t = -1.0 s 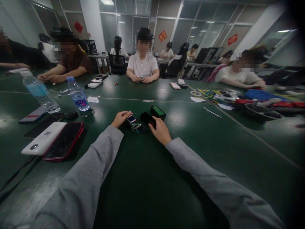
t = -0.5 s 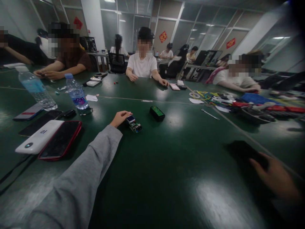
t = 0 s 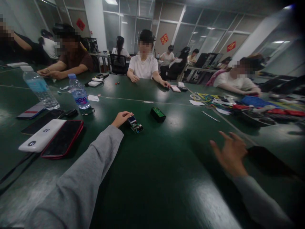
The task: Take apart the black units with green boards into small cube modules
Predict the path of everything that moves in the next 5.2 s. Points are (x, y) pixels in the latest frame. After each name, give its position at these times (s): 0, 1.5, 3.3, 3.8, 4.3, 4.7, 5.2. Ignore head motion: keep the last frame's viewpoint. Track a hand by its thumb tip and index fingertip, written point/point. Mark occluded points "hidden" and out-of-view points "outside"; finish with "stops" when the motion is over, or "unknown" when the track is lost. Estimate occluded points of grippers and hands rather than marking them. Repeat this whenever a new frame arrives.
black plastic casing: (267, 160) (267, 160) (267, 160) (267, 160) (207, 151) (174, 146) (136, 123)
green circuit board with small screen: (135, 124) (148, 129) hidden hidden hidden (176, 142) (138, 118)
right hand: (202, 140)/(208, 130) (153, 128)/(150, 126) unknown

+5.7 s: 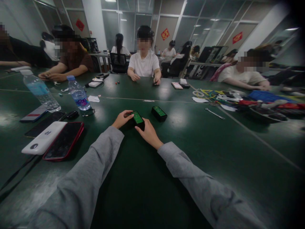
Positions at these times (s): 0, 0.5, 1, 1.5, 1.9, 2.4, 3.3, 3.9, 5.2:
black plastic casing: (159, 115) (159, 115) (159, 115) (159, 115) (159, 115) (158, 115) (153, 116) (153, 114) (149, 116)
green circuit board with small screen: (160, 111) (160, 111) (160, 111) (160, 111) (160, 111) (159, 112) (153, 113) hidden hidden
right hand: (136, 127)/(140, 118) (138, 129)/(138, 116) (139, 124)/(139, 117) (143, 123)/(139, 115) (132, 130)/(131, 120) (157, 113)/(165, 107) (154, 120)/(156, 111) (157, 120)/(155, 110) (149, 120)/(151, 113)

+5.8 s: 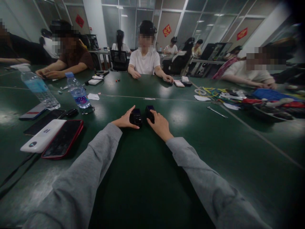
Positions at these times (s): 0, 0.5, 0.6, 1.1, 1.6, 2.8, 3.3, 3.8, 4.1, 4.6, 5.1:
black plastic casing: (136, 117) (137, 114) (137, 112) (139, 109) (124, 106) (127, 106) (127, 106) (128, 107) (128, 109) stops
black plastic casing: (150, 114) (151, 114) (150, 114) (150, 113) (151, 113) (154, 107) (162, 110) (161, 108) (161, 108) (161, 108) (161, 111)
left hand: (137, 128)/(135, 106) (142, 122)/(136, 108) (143, 121)/(137, 107) (144, 118)/(140, 107) (130, 112)/(125, 103) (139, 118)/(140, 111) (137, 117)/(141, 111) (130, 110)/(132, 105) (126, 109)/(127, 106) (124, 110)/(127, 106) (123, 110)/(125, 105)
right hand: (149, 118)/(151, 111) (149, 118)/(152, 111) (149, 118)/(152, 111) (149, 118)/(152, 111) (150, 118)/(153, 110) (153, 114)/(158, 105) (160, 115)/(165, 108) (151, 117)/(152, 113) (150, 116)/(150, 113) (152, 115)/(151, 110) (164, 112)/(165, 109)

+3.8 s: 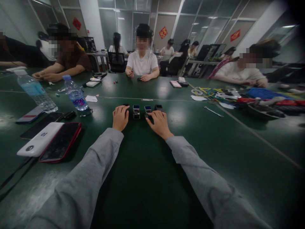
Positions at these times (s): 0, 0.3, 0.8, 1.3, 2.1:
left hand: (128, 111)/(130, 107) (124, 110)/(125, 107) (122, 111)/(125, 107) (121, 111)/(123, 107) (129, 112)/(129, 109)
right hand: (149, 118)/(149, 114) (148, 117)/(147, 113) (149, 116)/(148, 111) (161, 112)/(162, 110) (153, 115)/(151, 110)

